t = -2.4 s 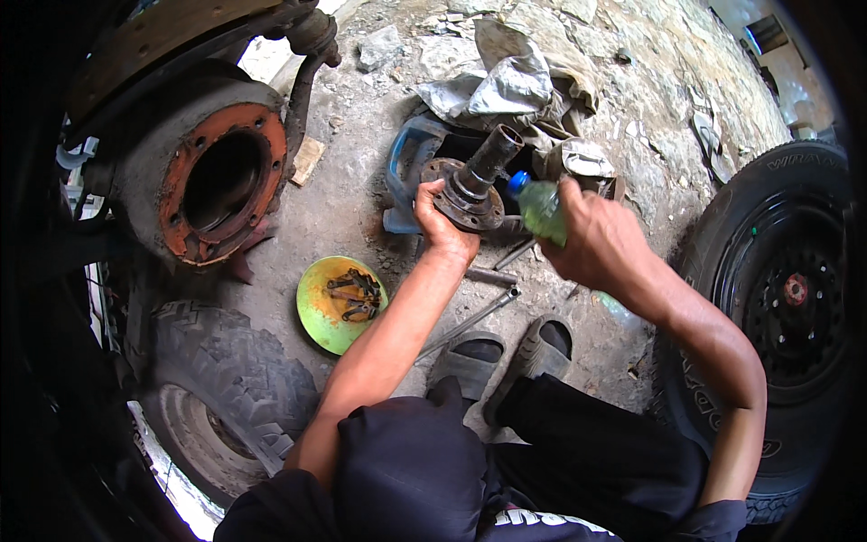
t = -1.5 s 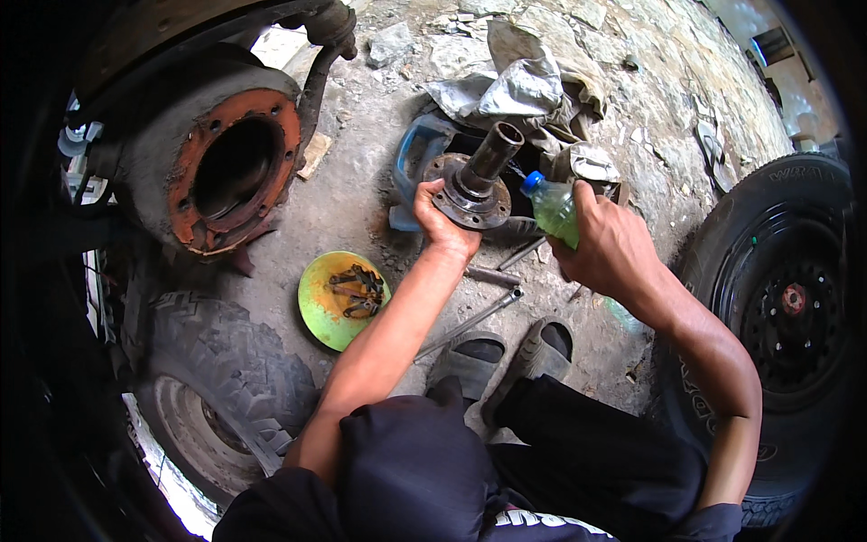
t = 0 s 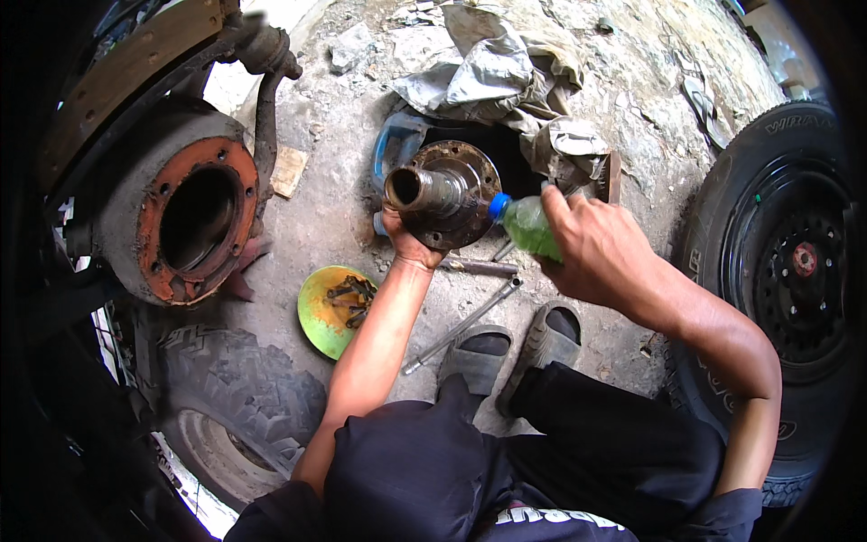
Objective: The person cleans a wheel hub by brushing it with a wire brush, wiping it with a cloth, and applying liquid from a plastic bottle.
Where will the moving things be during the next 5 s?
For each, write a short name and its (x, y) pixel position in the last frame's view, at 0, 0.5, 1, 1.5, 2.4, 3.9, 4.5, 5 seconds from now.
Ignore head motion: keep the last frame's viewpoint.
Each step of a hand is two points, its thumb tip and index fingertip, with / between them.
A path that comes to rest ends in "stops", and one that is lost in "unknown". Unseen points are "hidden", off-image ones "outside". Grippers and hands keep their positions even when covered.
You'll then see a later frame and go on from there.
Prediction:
metal wheel hub spindle: (439, 194) (446, 178) (464, 178) (471, 179) (450, 182) (439, 190) (448, 193) (449, 193)
plastic bottle with blue cap: (531, 225) (529, 230) (502, 241) (503, 229) (617, 166) (622, 103) stops
large wooden wire brush: (614, 180) (614, 180) (614, 180) (614, 180) (614, 180) (614, 207) (634, 193) (635, 206)
left hand: (387, 185)/(428, 165) (393, 179)/(433, 154) (399, 180)/(444, 155) (411, 181)/(450, 157) (393, 182)/(431, 157) (385, 186)/(424, 165) (390, 186)/(428, 168) (395, 189)/(434, 167)
right hand: (551, 257)/(558, 204) (551, 262)/(557, 211) (529, 263)/(538, 220) (526, 254)/(537, 218) (597, 161)/(619, 118) (588, 214)/(598, 211) (607, 193)/(621, 169) (573, 207)/(580, 202)

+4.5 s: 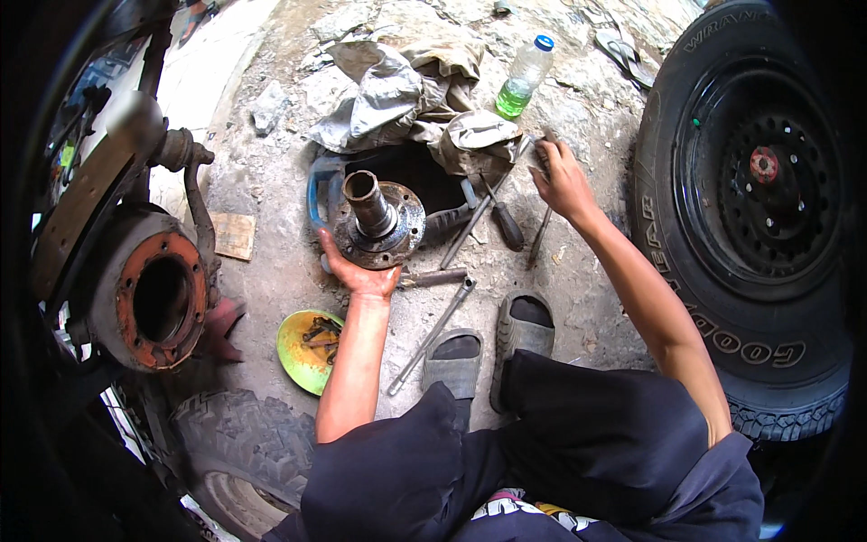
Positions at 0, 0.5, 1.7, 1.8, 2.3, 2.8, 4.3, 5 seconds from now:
metal wheel hub spindle: (377, 220) (374, 220) (368, 236) (364, 234) (363, 239) (364, 235) (363, 233) (349, 245)
small thin brush: (539, 234) (539, 234) (545, 228) (544, 226) (541, 181) (441, 229) (438, 265) (463, 202)
left hand: (321, 229)/(355, 201) (324, 231)/(357, 200) (325, 243)/(354, 215) (324, 242)/(351, 215) (321, 244)/(352, 219) (318, 242)/(346, 212) (317, 243)/(345, 212) (307, 253)/(333, 225)
right hand: (535, 170)/(543, 143) (505, 195)/(512, 188) (543, 207)/(564, 200) (543, 211)/(560, 214) (549, 151)/(553, 168) (449, 236)/(427, 213) (444, 280)/(427, 247) (456, 205)/(478, 204)

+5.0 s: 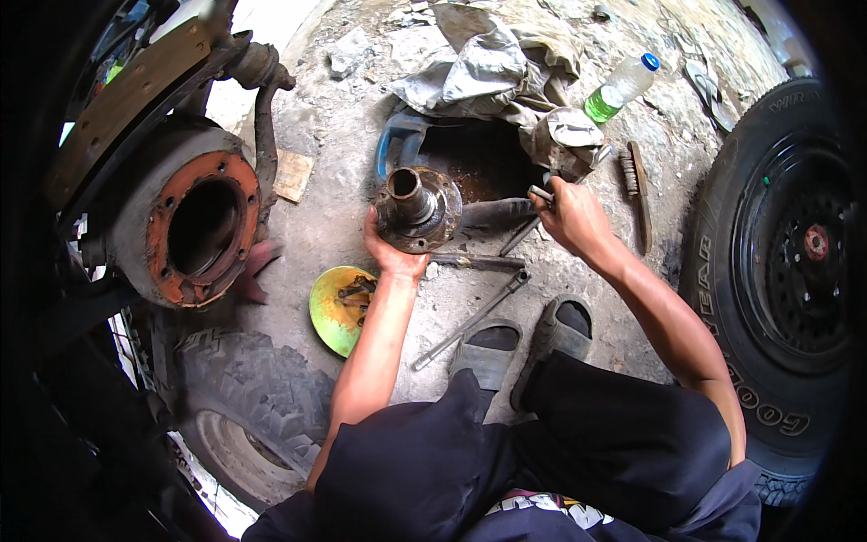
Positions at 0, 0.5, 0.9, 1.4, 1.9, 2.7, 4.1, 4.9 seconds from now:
metal wheel hub spindle: (415, 209) (473, 209) (568, 241) (575, 276) (559, 273) (558, 273) (582, 274) (582, 271)
small thin brush: (545, 195) (565, 230) (625, 280) (617, 316) (602, 303) (597, 294) (617, 300) (589, 310)
left hand: (368, 207)/(401, 184) (416, 188)/(461, 177) (522, 181)/(576, 204) (546, 217)/(575, 241) (525, 224)/(535, 236) (549, 234)/(537, 242) (564, 293)/(584, 268) (582, 283)/(587, 274)
right hand: (535, 196)/(556, 201) (534, 197)/(521, 214) (604, 246)/(600, 256) (605, 284)/(600, 290) (588, 279)/(587, 281) (584, 275)/(584, 282) (607, 328)/(611, 302) (582, 350)/(595, 313)

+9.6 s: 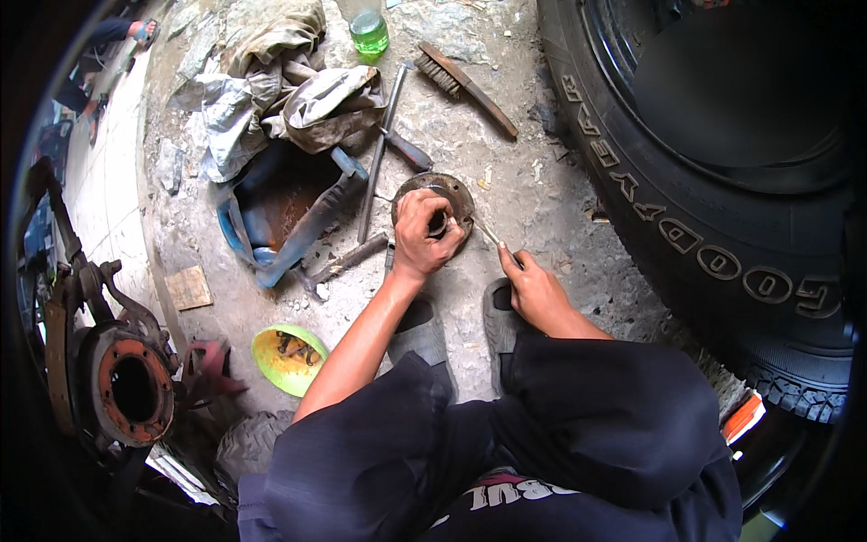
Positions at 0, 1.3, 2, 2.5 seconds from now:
right hand: (519, 285)/(502, 246) (520, 247)/(520, 238) (514, 251)/(516, 229) (516, 275)/(496, 232)

